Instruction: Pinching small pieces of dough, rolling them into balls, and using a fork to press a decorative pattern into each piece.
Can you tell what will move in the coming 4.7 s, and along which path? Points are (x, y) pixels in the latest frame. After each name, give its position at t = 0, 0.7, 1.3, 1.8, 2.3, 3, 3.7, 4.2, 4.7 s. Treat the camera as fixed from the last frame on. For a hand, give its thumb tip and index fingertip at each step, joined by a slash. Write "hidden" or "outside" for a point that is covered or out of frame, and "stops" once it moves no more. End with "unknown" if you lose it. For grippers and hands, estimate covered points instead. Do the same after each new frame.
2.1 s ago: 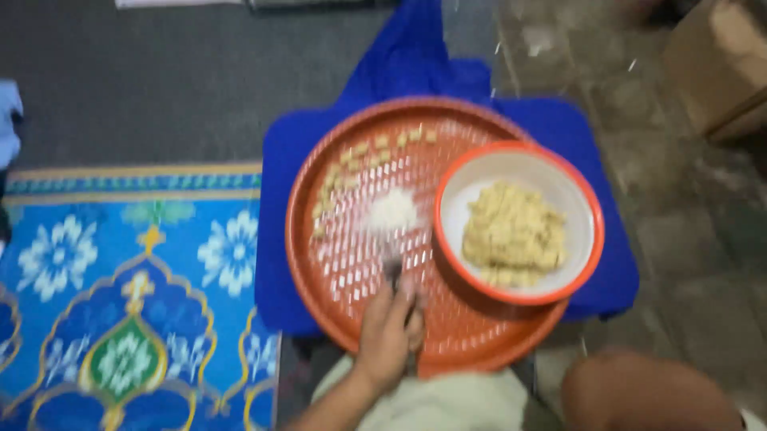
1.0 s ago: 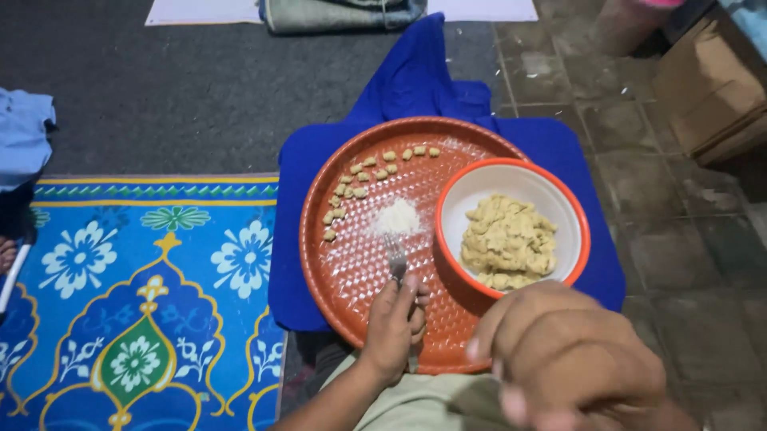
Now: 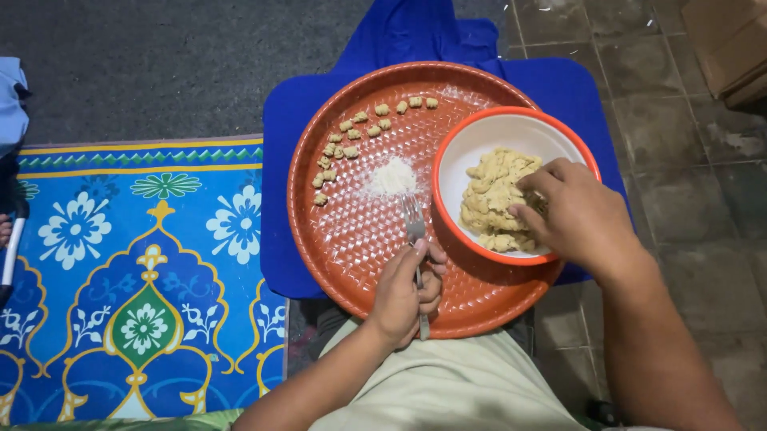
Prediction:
metal fork: (418, 266) (420, 265) (422, 267) (435, 270) (431, 273) (337, 258) (368, 258) (391, 261) (420, 252)
small piece of dough: hidden (526, 195) (490, 207) hidden hidden hidden hidden hidden hidden
left hand: (416, 245)/(438, 257) (419, 244)/(442, 259) (418, 242)/(444, 258) (428, 247)/(459, 279) (420, 247)/(455, 277) (309, 244)/(356, 246) (352, 237)/(386, 257) (383, 246)/(412, 267) (415, 259)/(440, 281)
right hand: (520, 211)/(529, 188) (525, 202)/(530, 188) (502, 213)/(500, 202) (504, 206)/(506, 189) (475, 262)/(437, 238) (380, 228)/(374, 189) (396, 251)/(363, 198) (428, 250)/(384, 212) (435, 224)/(438, 211)

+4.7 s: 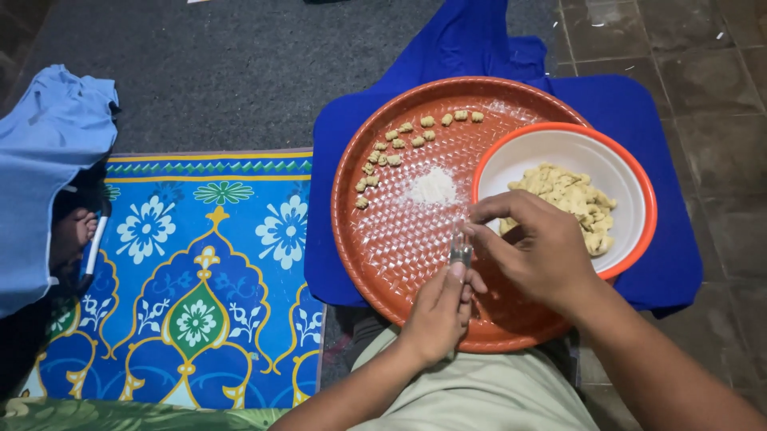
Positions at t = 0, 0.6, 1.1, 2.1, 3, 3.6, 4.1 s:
left hand: (454, 267)/(479, 290) (463, 271)/(487, 295) (461, 267)/(489, 292) (462, 274)/(474, 299) (458, 283)/(478, 293) (469, 292)/(484, 285) (474, 299)/(488, 285)
right hand: (473, 231)/(477, 219) (491, 245)/(470, 224) (497, 237)/(481, 225) (479, 279)/(466, 227) (465, 294)/(467, 237) (460, 285)/(477, 228) (459, 263)/(477, 202)

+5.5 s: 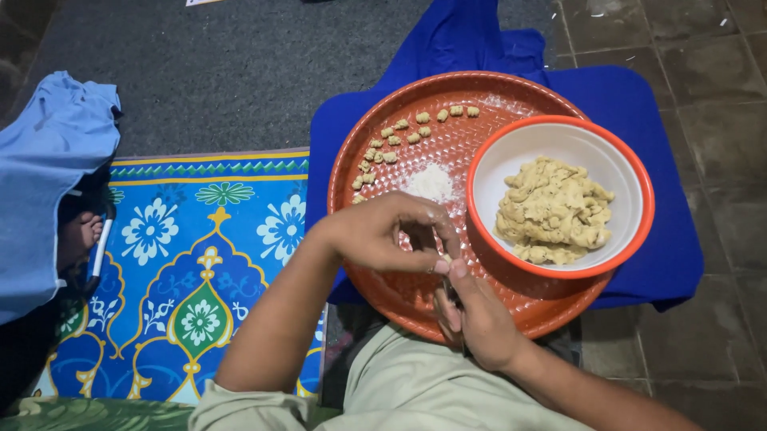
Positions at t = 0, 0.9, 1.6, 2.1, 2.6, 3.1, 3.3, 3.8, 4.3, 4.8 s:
metal fork: (453, 297) (452, 287) (460, 291) (460, 290) (461, 287) stops
small piece of dough: (446, 259) (444, 253) (459, 254) (460, 259) (463, 252) (464, 256) (462, 260) (458, 249) (458, 256) (456, 246)
left hand: (438, 267)/(449, 258) (431, 253)/(442, 244) (452, 261)/(467, 248) (448, 257)/(465, 243) (455, 255)/(469, 247) (457, 254)/(466, 245) (460, 253)/(466, 248) (453, 239)/(466, 233) (451, 252)/(451, 248) (455, 263)/(453, 257)
right hand: (460, 261)/(459, 322) (469, 251)/(450, 305) (477, 254)/(431, 268) (480, 254)/(449, 308) (475, 258)/(442, 290) (478, 264)/(446, 298) (473, 269)/(448, 302) (466, 258)/(440, 282) (473, 269)/(447, 305) (486, 263)/(452, 296)

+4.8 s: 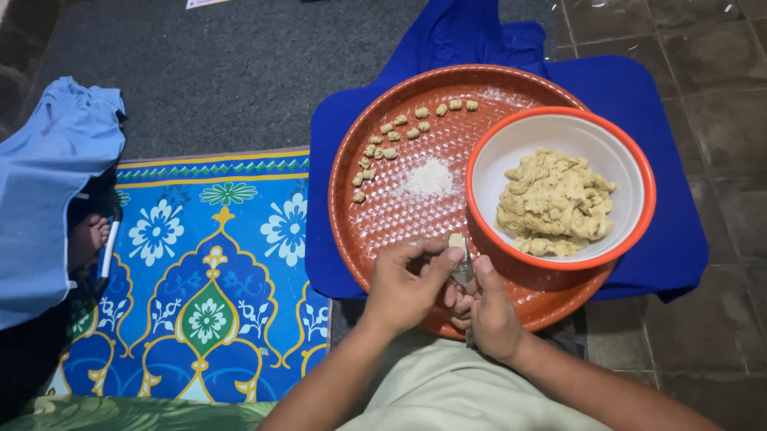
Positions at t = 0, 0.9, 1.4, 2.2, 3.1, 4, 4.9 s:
left hand: (455, 260)/(453, 254) (459, 256)/(458, 281) (450, 256)/(455, 284) (456, 270)/(457, 296) (455, 273)/(456, 286) (458, 268)/(469, 248) (446, 272)/(444, 253)
right hand: (488, 259)/(454, 293) (491, 260)/(460, 302) (488, 268)/(456, 307) (481, 267)/(458, 307) (476, 278)/(451, 289) (491, 280)/(452, 295) (469, 297)/(452, 307)

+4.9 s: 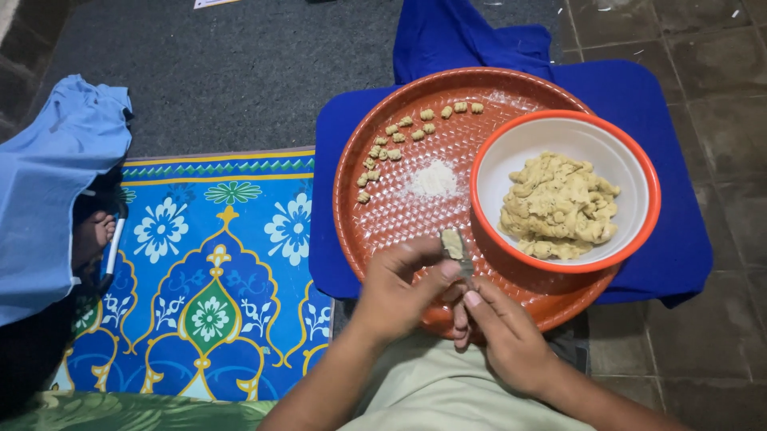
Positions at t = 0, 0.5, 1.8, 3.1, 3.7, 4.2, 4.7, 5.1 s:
metal fork: (466, 278) (468, 289) (475, 297) (482, 311) (482, 313) (477, 318) stops
small piece of dough: (452, 243) (457, 226) (472, 238) (484, 263) (484, 261) (478, 273) stops
left hand: (450, 273)/(448, 254) (464, 264)/(475, 274) (474, 286)/(484, 284) (475, 295)/(490, 306) (476, 289)/(486, 317) (470, 292)/(464, 328) (469, 299)/(478, 327) (475, 297)/(477, 328)
right hand: (472, 298)/(455, 307) (573, 243)/(560, 219) (485, 273)/(487, 257) (497, 298)/(519, 254) (491, 289)/(485, 286) (485, 296)/(486, 307) (483, 278)/(484, 299) (486, 292)/(481, 303)

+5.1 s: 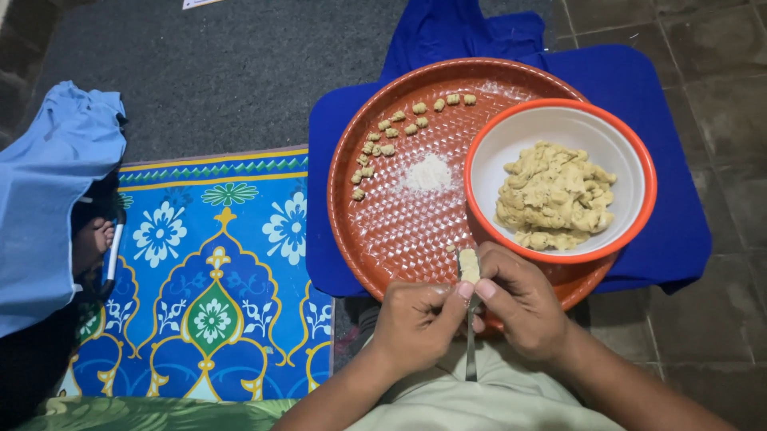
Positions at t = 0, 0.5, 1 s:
metal fork: (471, 314) (472, 304) (462, 298)
small piece of dough: (469, 266) (473, 255) (457, 248)
left hand: (467, 292)/(471, 322) (465, 294)/(477, 324) (450, 271)/(448, 271)
right hand: (479, 286)/(475, 298) (484, 270)/(477, 282) (472, 273)/(454, 281)

